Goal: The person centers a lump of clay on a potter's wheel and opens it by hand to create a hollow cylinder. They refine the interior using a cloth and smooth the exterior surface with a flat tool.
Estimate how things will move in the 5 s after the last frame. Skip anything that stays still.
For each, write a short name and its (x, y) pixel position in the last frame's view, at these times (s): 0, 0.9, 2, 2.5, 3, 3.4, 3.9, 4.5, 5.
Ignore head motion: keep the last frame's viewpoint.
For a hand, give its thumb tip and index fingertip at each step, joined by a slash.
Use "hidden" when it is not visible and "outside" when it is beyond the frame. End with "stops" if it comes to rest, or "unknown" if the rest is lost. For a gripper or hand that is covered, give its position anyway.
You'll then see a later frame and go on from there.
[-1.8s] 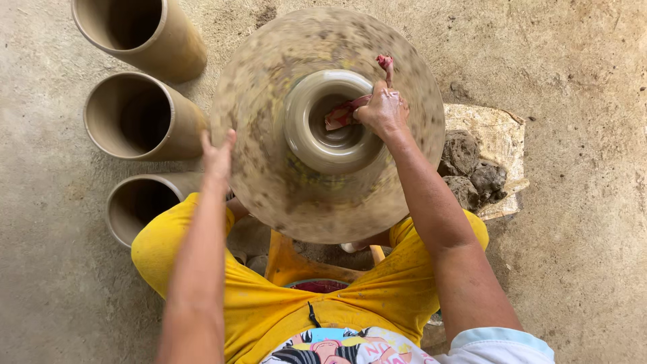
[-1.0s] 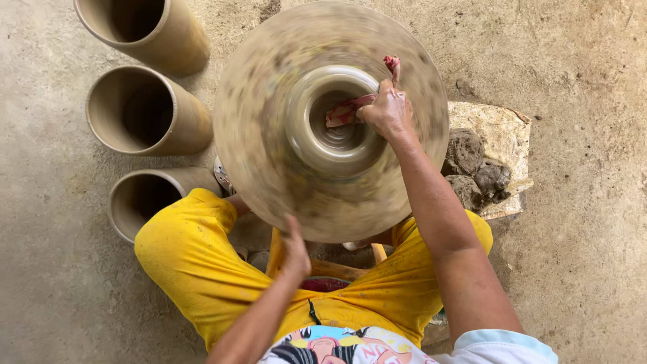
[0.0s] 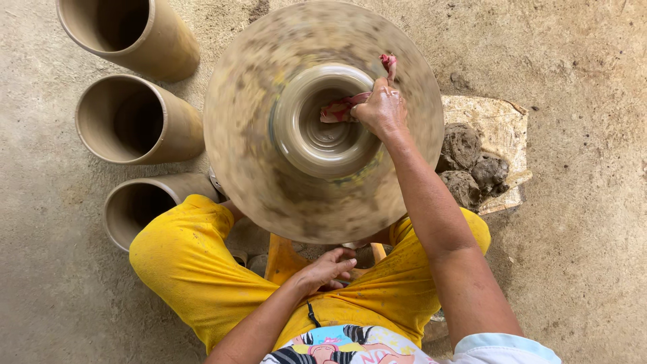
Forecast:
red wet cloth: (347, 106) (345, 106) (345, 104) (345, 105) (346, 107) (345, 105) (346, 106) (375, 62) (376, 61)
left hand: (354, 261)/(352, 256) (258, 184)/(220, 191) (353, 271)/(349, 258) (232, 114)/(205, 102) (232, 151)/(193, 150) (287, 215)/(286, 223) (352, 273)/(346, 265) (261, 190)/(244, 198) (223, 130)/(187, 134)
right hand: (354, 112)/(376, 94) (354, 110)/(374, 92) (357, 106)/(376, 87) (354, 104)/(375, 88) (360, 107)/(376, 89) (357, 103)/(374, 85) (355, 104)/(373, 85) (356, 104)/(375, 81) (355, 103)/(376, 75)

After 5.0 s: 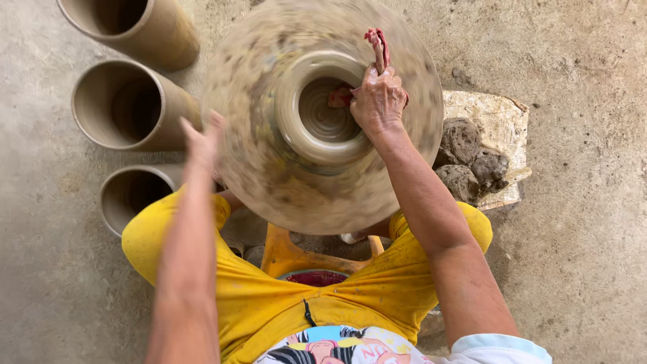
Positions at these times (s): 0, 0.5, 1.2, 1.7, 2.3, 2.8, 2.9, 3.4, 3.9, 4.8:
left hand: (222, 122)/(186, 125) (347, 259)/(345, 249) (347, 264)/(343, 252) (257, 127)/(246, 125) (241, 165)/(204, 163) (304, 216)/(297, 226) (345, 250)/(345, 254) (335, 254)/(332, 253) (270, 187)/(262, 188) (271, 137)/(265, 139)
right hand: (356, 95)/(378, 67) (355, 92)/(374, 65) (357, 94)/(374, 64) (357, 94)/(376, 61) (362, 92)/(379, 59) (363, 89)/(378, 58) (366, 88)/(377, 60) (370, 86)/(380, 57) (369, 81)/(378, 61) (366, 81)/(379, 54)

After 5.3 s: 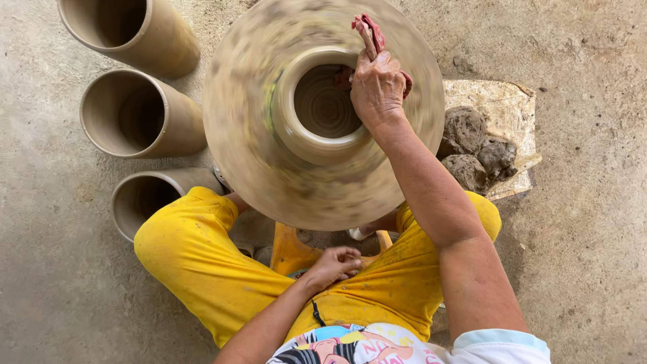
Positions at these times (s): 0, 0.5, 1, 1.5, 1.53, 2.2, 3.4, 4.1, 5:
left hand: (354, 251)/(352, 252) (357, 260)/(355, 251) (352, 256)/(344, 254) (241, 149)/(234, 159) (254, 168)/(246, 174) (268, 139)/(264, 137) (228, 140)/(215, 150) (352, 262)/(350, 250) (350, 260)/(347, 249)
right hand: (362, 76)/(373, 50) (368, 71)/(376, 46) (372, 68)/(375, 44) (372, 68)/(376, 42) (372, 67)/(377, 41) (375, 70)/(378, 43) (376, 65)/(373, 48) (377, 68)/(372, 45) (361, 68)/(377, 64)

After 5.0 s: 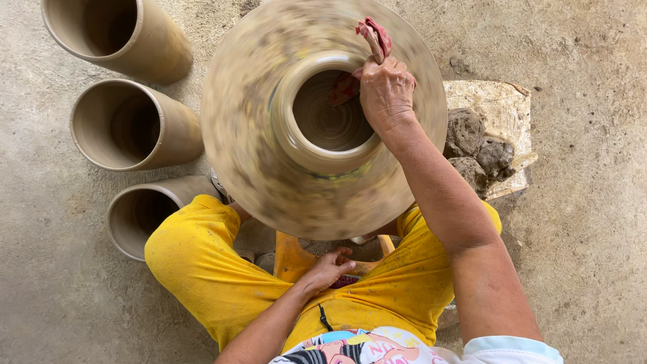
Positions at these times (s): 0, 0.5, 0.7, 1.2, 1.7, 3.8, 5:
wet hollow clay pot: (329, 112) (331, 114) (330, 114) (329, 109) (329, 111) (345, 127) (345, 127)
red wet cloth: (376, 41) (373, 43) (371, 42) (370, 39) (371, 40) (627, 245) (428, 229)
left hand: (355, 264)/(351, 252) (356, 266)/(353, 255) (357, 272)/(353, 264) (228, 137)/(200, 147) (349, 253)/(346, 244) (339, 259)/(337, 250) (347, 246)/(353, 229)
right hand: (361, 73)/(377, 68) (362, 72)/(378, 63) (367, 71)/(376, 55) (361, 69)/(373, 53) (349, 86)/(376, 46) outside (403, 263)/(412, 250)

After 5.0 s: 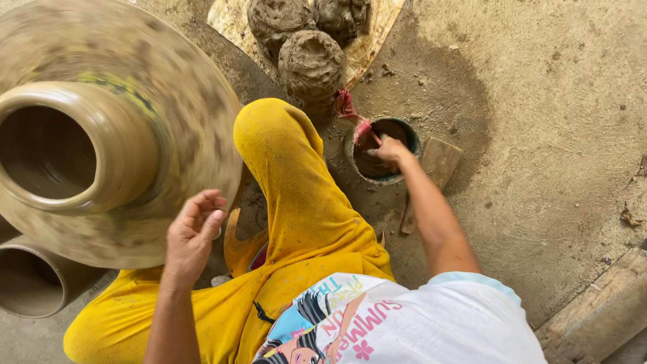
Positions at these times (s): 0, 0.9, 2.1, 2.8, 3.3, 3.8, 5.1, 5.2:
wet hollow clay pot: (69, 147) (69, 147) (69, 147) (85, 131) (97, 128) (106, 127) (100, 133) (99, 134)
flat orange rectangular tool: hidden (383, 90) (189, 42) (193, 54) (195, 57) stops
left hand: (221, 212)/(219, 192) (198, 202)/(193, 179) (43, 131)/(59, 120) (71, 66)/(127, 60) (91, 68)/(139, 66) (114, 68)/(157, 68) (118, 76)/(141, 80) (119, 77)/(140, 80)
right hand: (377, 152)/(380, 132) (378, 104)/(388, 83) (185, 52)/(186, 39) (202, 63)/(172, 48) (192, 58)/(169, 54) (200, 62)/(173, 57) (191, 67)/(170, 59) (192, 68)/(170, 55)

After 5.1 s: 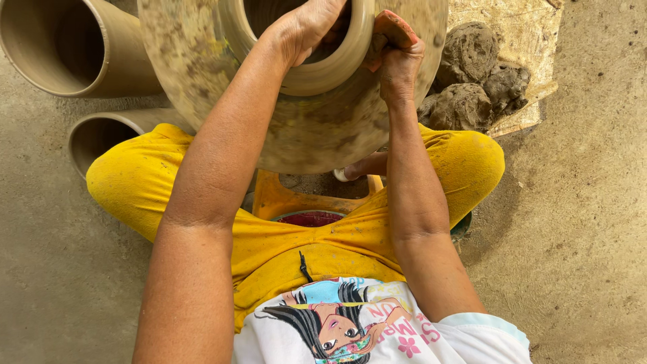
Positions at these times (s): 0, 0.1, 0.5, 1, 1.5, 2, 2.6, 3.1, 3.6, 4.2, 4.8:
wet hollow clay pot: (297, 30) (296, 29) (293, 29) (285, 19) (285, 21) (304, 23) (306, 20) (304, 20) (303, 25) (301, 25) (296, 28)
left hand: outside outside outside (186, 97)/(197, 97) (173, 86)/(183, 89) outside outside/(349, 9) outside/(335, 1) outside/(351, 19) outside/(354, 21) outside/(356, 12)

